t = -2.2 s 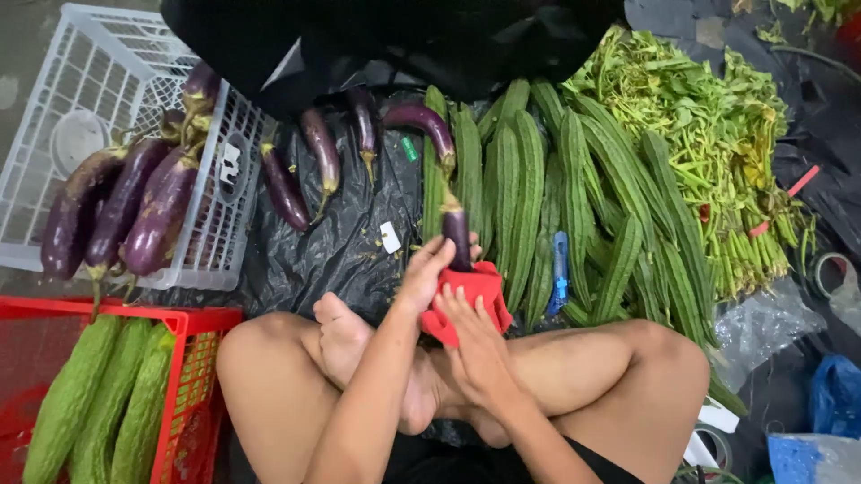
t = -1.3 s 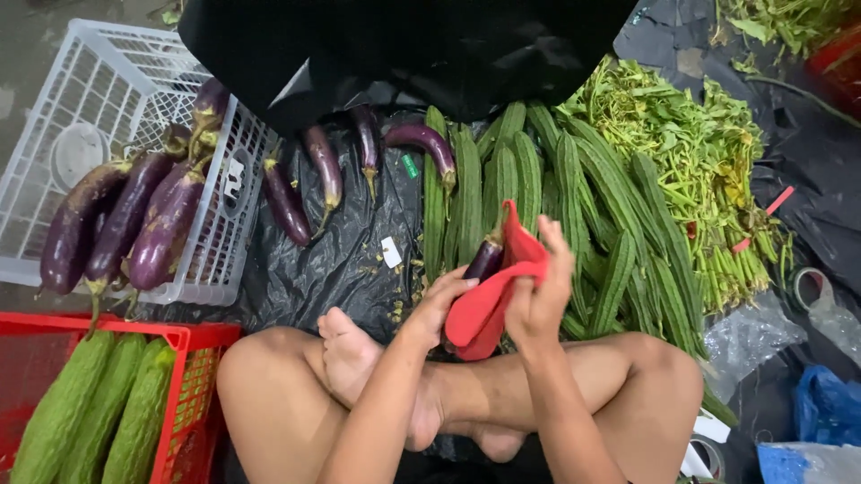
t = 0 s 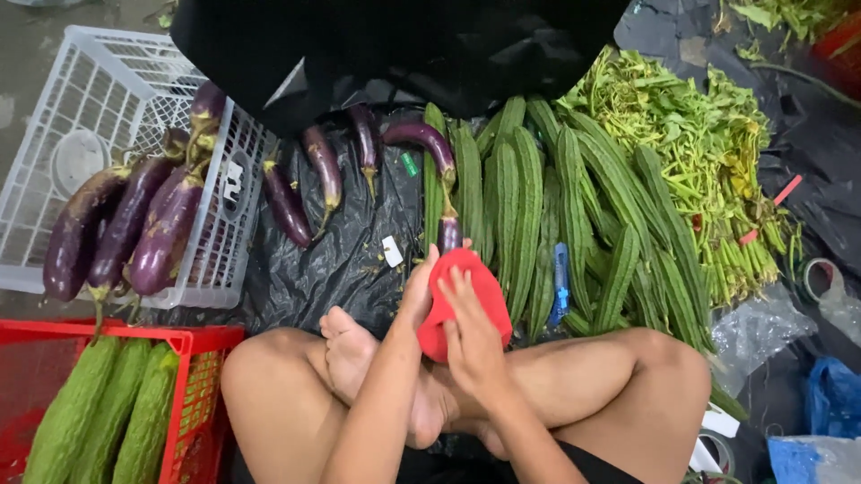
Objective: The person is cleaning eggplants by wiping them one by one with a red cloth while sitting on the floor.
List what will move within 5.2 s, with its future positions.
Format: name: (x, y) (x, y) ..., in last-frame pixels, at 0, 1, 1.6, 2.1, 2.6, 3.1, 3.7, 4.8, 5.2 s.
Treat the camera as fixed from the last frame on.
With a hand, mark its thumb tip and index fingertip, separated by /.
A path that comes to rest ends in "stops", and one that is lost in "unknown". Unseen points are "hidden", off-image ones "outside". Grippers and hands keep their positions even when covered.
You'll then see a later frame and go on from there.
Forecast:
slender purple eggplant: (449, 266) (452, 268) (455, 272) (438, 269) (423, 266) (453, 299) (447, 277) (464, 290) (458, 289)
red cloth: (464, 301) (469, 281) (467, 306) (464, 291) (455, 302) (475, 287) (452, 304) (486, 294) (490, 292)
left hand: (447, 229)/(469, 260) (454, 234)/(469, 243) (439, 246)/(473, 249) (446, 257)/(459, 268) (411, 248)/(421, 255) (466, 272)/(470, 274) (442, 259)/(441, 258) (472, 261)/(478, 272) (463, 251)/(477, 275)
right hand: (451, 318)/(437, 282) (462, 287)/(453, 249) (458, 330)/(449, 289) (478, 266)/(466, 234) (424, 306)/(422, 275) (482, 251)/(483, 236) (458, 281)/(457, 269) (503, 248)/(495, 252) (506, 242)/(502, 248)

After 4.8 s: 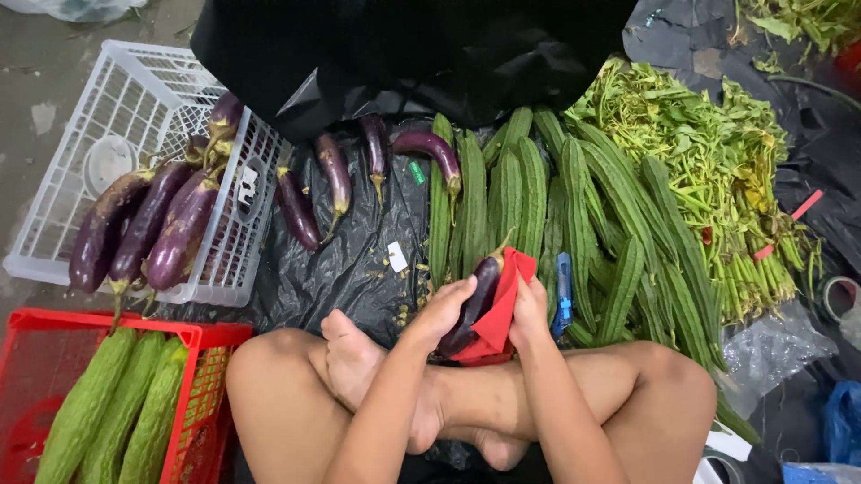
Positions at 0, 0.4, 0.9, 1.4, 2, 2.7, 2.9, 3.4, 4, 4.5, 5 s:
left hand: (483, 275)/(490, 287) (474, 265)/(488, 289) (480, 279)/(477, 303) (481, 282)/(474, 290) (494, 296)/(481, 285) (471, 279)/(478, 279) (464, 270)/(478, 278) (474, 265)/(479, 298) (449, 256)/(461, 284) (476, 271)/(480, 286) (469, 264)/(474, 284)
right hand: (515, 264)/(508, 267) (517, 257)/(514, 263) (505, 264)/(504, 267) (503, 260)/(505, 263) (519, 259)/(511, 264) (502, 268)/(504, 271) (493, 268)/(497, 275) (496, 266)/(501, 271) (478, 279)/(484, 284) (507, 264)/(510, 270) (497, 267)/(502, 274)

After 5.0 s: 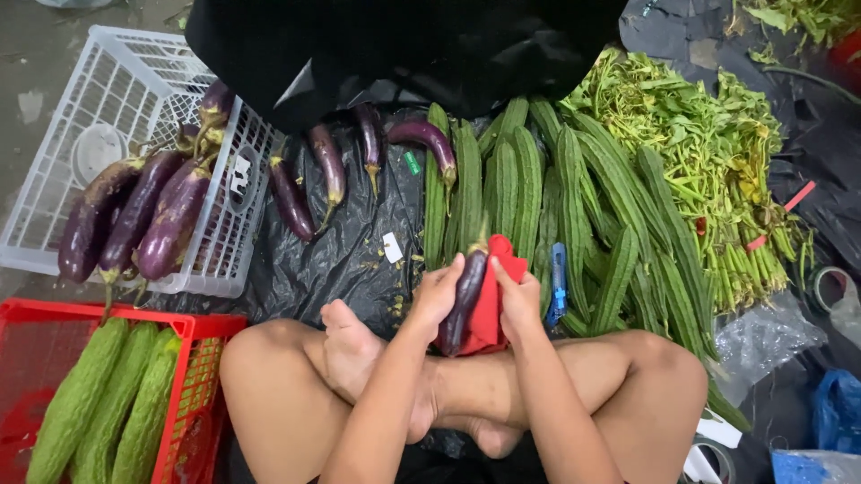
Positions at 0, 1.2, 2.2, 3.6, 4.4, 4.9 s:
slender purple eggplant: (464, 300) (432, 274) (462, 298) (469, 297) (461, 281) (453, 276)
red cloth: (490, 298) (455, 297) (478, 283) (468, 332) (458, 320) (461, 315)
left hand: (465, 257)/(469, 278) (424, 251)/(425, 251) (463, 254)/(465, 259) (460, 251)/(468, 244) (452, 251)/(449, 245) (440, 243)/(448, 252)
right hand: (492, 260)/(497, 267) (441, 311)/(434, 273) (492, 242)/(498, 211) (486, 269)/(457, 288) (459, 270)/(464, 288) (457, 276)/(460, 270)

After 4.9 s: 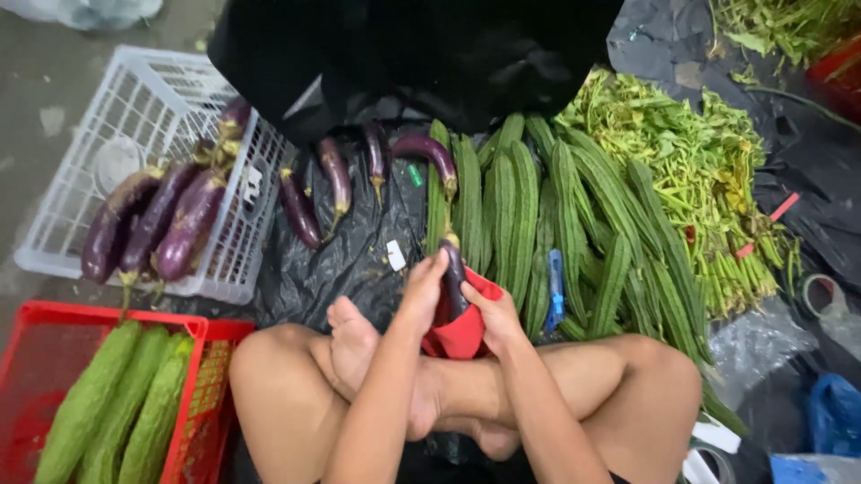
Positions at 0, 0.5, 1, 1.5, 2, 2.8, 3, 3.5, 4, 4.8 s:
slender purple eggplant: (455, 282) (430, 281) (432, 306) (449, 289) (446, 281) (440, 269) (435, 264) (448, 275) (460, 286) (457, 291)
red cloth: (463, 320) (468, 305) (454, 304) (461, 307) (458, 312) (456, 312) (454, 311) (478, 307) stops
left hand: (442, 251)/(450, 260) (396, 253)/(407, 244) (411, 262)/(425, 261) (447, 261)/(444, 257) (433, 248)/(440, 254) (417, 240)/(434, 241) (415, 241)/(421, 237) (448, 251)/(447, 253) (478, 276)/(465, 260) (464, 264)/(462, 262)
right hand: (459, 282)/(462, 277) (511, 263)/(482, 265) (453, 291)/(450, 277) (473, 280)/(461, 271) (465, 283)/(457, 262) (443, 305)/(453, 275) (453, 299)/(464, 286) (505, 274)/(502, 278) (529, 276)/(486, 251) (477, 279)/(478, 253)

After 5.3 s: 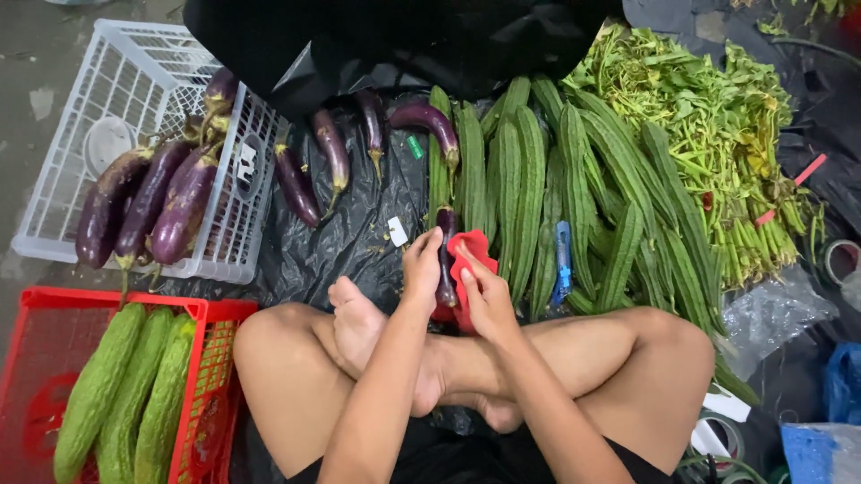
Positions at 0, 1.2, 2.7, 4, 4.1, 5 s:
slender purple eggplant: (447, 259) (451, 260) (463, 270) (427, 252) (426, 251) (434, 254)
red cloth: (470, 276) (486, 272) (482, 275) (451, 275) (450, 274) (459, 293)
left hand: (440, 232)/(442, 233) (449, 231)/(449, 241) (463, 249)/(458, 234) (416, 226)/(411, 220) (417, 226)/(412, 219) (431, 238)/(420, 227)
right hand: (463, 269)/(453, 248) (520, 249)/(519, 235) (486, 255)/(483, 236) (434, 299)/(422, 280) (436, 294)/(423, 274) (448, 290)/(450, 269)

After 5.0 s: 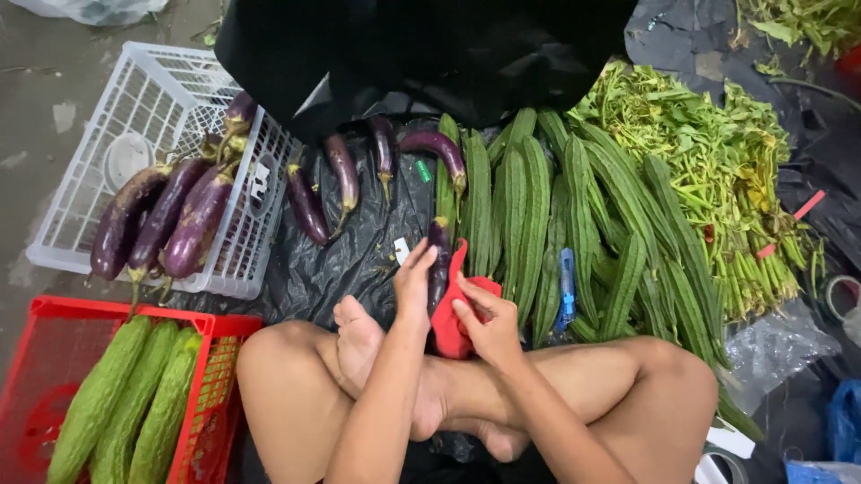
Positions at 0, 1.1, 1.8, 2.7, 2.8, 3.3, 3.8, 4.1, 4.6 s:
slender purple eggplant: (439, 268) (456, 280) (451, 272) (463, 275) (456, 265) (469, 294) (458, 268) (471, 279) (470, 297)
red cloth: (463, 307) (467, 295) (463, 305) (476, 283) (465, 299) (488, 299) (462, 302) (467, 296) (493, 297)
left hand: (436, 251)/(426, 241) (464, 264)/(455, 242) (443, 257)/(447, 239) (457, 270)/(465, 240) (452, 256)/(459, 238) (470, 274)/(478, 256) (450, 263)/(456, 241) (453, 258)/(473, 250) (467, 260)/(487, 257)
right hand: (452, 303)/(454, 282) (475, 282)/(463, 269) (429, 336)/(424, 326) (464, 296)/(455, 288) (437, 328)/(432, 318) (509, 263)/(502, 262) (437, 340)/(434, 327) (446, 311)/(443, 298) (506, 255)/(501, 250)

